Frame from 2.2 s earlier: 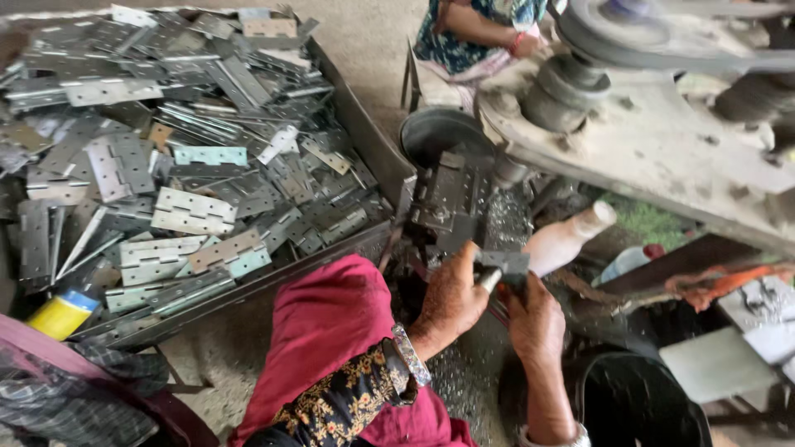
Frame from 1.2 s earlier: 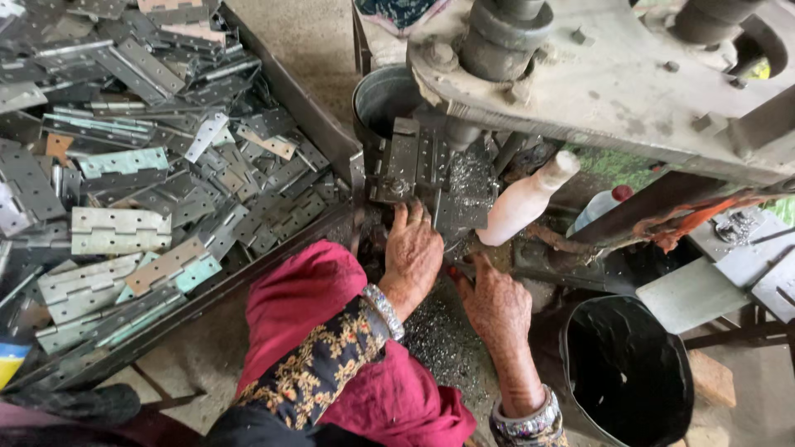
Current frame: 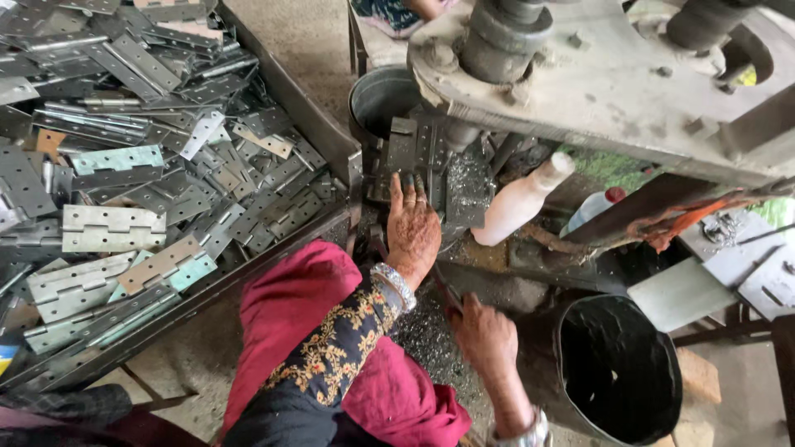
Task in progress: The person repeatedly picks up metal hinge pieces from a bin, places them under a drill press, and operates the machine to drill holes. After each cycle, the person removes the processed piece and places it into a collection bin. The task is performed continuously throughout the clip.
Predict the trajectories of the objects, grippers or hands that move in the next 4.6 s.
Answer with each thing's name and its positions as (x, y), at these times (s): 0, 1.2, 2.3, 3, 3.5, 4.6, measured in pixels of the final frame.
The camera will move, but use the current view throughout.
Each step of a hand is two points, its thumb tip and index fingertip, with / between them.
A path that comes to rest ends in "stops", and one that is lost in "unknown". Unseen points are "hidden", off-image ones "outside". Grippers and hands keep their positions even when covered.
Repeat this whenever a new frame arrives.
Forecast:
dark steel hinge: (430, 149) (435, 143) (434, 167) (426, 175) (435, 150) (439, 146)
left hand: (436, 214)/(421, 202) (424, 190)/(418, 176) (438, 209)/(433, 195) (431, 228)/(421, 194) (439, 215)/(422, 191) (430, 200)/(423, 191)
right hand: (455, 308)/(471, 309) (438, 321)/(456, 320) (455, 289)/(471, 276) (446, 286)/(463, 267) (445, 323)/(458, 322) (456, 312)/(471, 302)

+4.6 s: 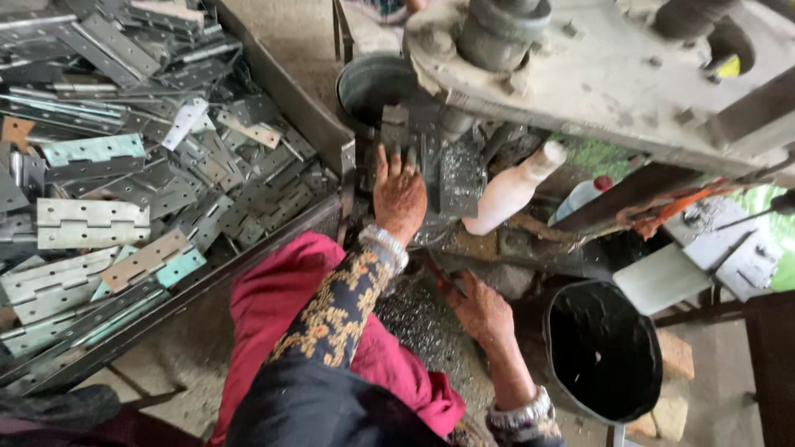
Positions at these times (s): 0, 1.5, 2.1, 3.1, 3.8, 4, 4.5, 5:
dark steel hinge: hidden hidden hidden (417, 145) (416, 122) (420, 130) (415, 128) (412, 127)
bent metal drill press lever: (441, 276) (439, 240) (442, 259) (435, 251) (439, 284) (439, 279) stops
left hand: (417, 187)/(410, 179) (258, 122)/(256, 125) (265, 154)/(269, 154) (417, 207)/(410, 194) (423, 182)/(413, 159) (416, 189)/(409, 175) (415, 181)/(410, 164) (422, 194)/(408, 176)
right hand: (445, 300)/(460, 289) (453, 211)/(467, 211) (453, 237)/(466, 232) (450, 261)/(468, 240) (441, 296)/(455, 286) (443, 295)/(461, 290) (444, 296)/(461, 287) (435, 296)/(452, 288)

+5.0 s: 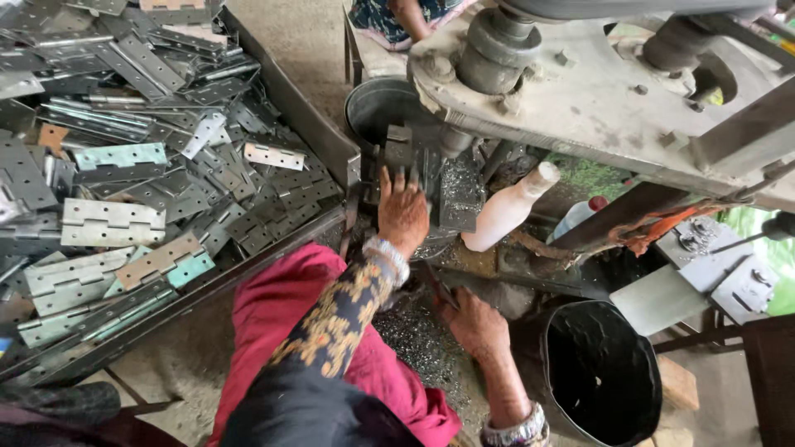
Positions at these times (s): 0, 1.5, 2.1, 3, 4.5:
bent metal drill press lever: (441, 289) (447, 290) (448, 293) (443, 298) (461, 271)
left hand: (433, 208)/(420, 190) (433, 204)/(420, 191) (429, 212)/(419, 197) (428, 191)/(418, 183) (319, 195)/(306, 181)
right hand: (442, 308)/(459, 301) (442, 306)/(458, 293) (445, 308)/(458, 301) (458, 312)/(459, 295) (473, 277)/(490, 263)

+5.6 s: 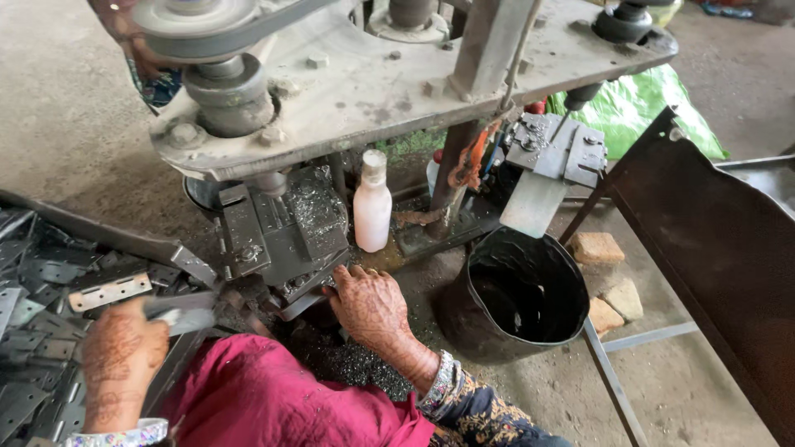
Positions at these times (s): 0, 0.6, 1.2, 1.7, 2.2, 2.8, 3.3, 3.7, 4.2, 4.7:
dark steel hinge: (180, 310) (270, 212) (271, 198) (260, 183) (256, 176) (285, 240) (270, 204) (258, 190) (263, 184) (264, 184)
bent metal drill press lever: (311, 299) (332, 290) (357, 304) (352, 296) (344, 292) (328, 289) (325, 280) (344, 296) (345, 298) (352, 303)
left hand: (173, 316)/(151, 309) (307, 268)/(286, 255) (297, 240)/(281, 228) (286, 233)/(280, 230) (280, 220)/(273, 216) (294, 278)/(286, 261) (299, 247)/(288, 242) (293, 233)/(275, 229) (295, 232)/(280, 224) (287, 228)/(276, 219)
right hand: (328, 294)/(342, 280) (339, 290)/(350, 270) (364, 315)/(381, 302) (364, 311)/(379, 295) (358, 312)/(376, 299) (343, 277)/(346, 252) (331, 263)/(344, 255) (357, 305)/(364, 281) (365, 310)/(377, 297) (365, 320)/(380, 300)

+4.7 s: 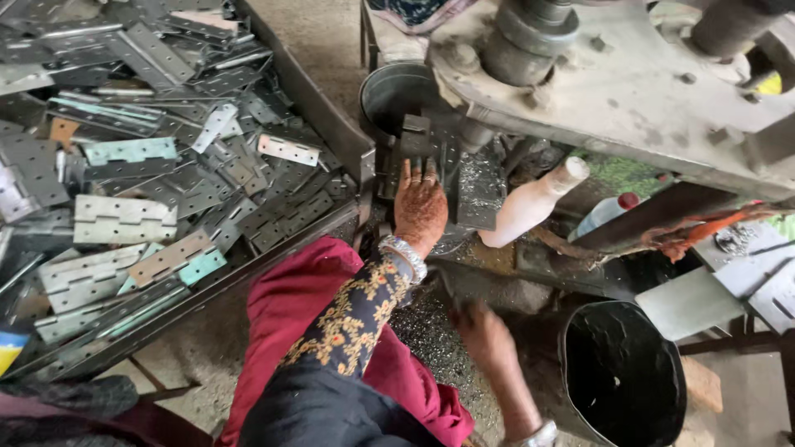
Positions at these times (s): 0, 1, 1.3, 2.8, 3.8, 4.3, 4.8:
copper and teal folded hinge: (288, 150) (288, 150) hidden (464, 246) (448, 160) (448, 139) (445, 142)
bent metal drill press lever: (448, 293) (461, 264) (453, 244) (473, 285) (454, 284) (450, 280) (451, 304)
left hand: (440, 194)/(433, 179) (312, 162)/(301, 148) (293, 126)/(295, 124) (438, 249)/(437, 233) (437, 220)/(432, 210) (437, 208)/(433, 192) (437, 189)/(432, 176)
right hand: (453, 317)/(473, 307) (478, 243)/(496, 233) (474, 221)/(492, 216) (479, 269)/(490, 246) (467, 295)/(490, 271) (461, 308)/(479, 292) (450, 322)/(472, 307)

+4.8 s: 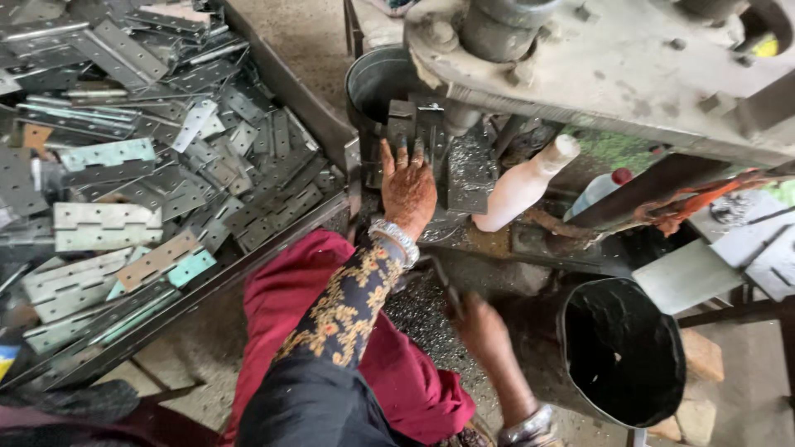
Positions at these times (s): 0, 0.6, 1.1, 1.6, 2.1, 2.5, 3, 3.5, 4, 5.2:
copper and teal folded hinge: (431, 124) (436, 111) (433, 153) (437, 149) (433, 139) (430, 138) (433, 129) (427, 125) (431, 130) hidden
bent metal drill press lever: (447, 289) (451, 285) (451, 256) (455, 253) (446, 295) (447, 292) (450, 292) (448, 285) (446, 287) (449, 262)
left hand: (427, 174)/(422, 161) (430, 157)/(426, 145) (432, 208)/(439, 194) (427, 219)/(422, 194) (436, 205)/(420, 180) (436, 192)/(425, 176) (428, 193)/(423, 177) (430, 186)/(422, 172) (426, 189)/(419, 174) (349, 201)/(344, 193)
right hand: (446, 307)/(468, 291) (444, 306)/(462, 299) (470, 247)/(488, 223) (468, 253)/(484, 238) (440, 310)/(463, 306) (451, 299)/(467, 306) (446, 299)/(465, 306) (442, 304)/(459, 301) (444, 306)/(464, 300) (471, 277)/(487, 261)

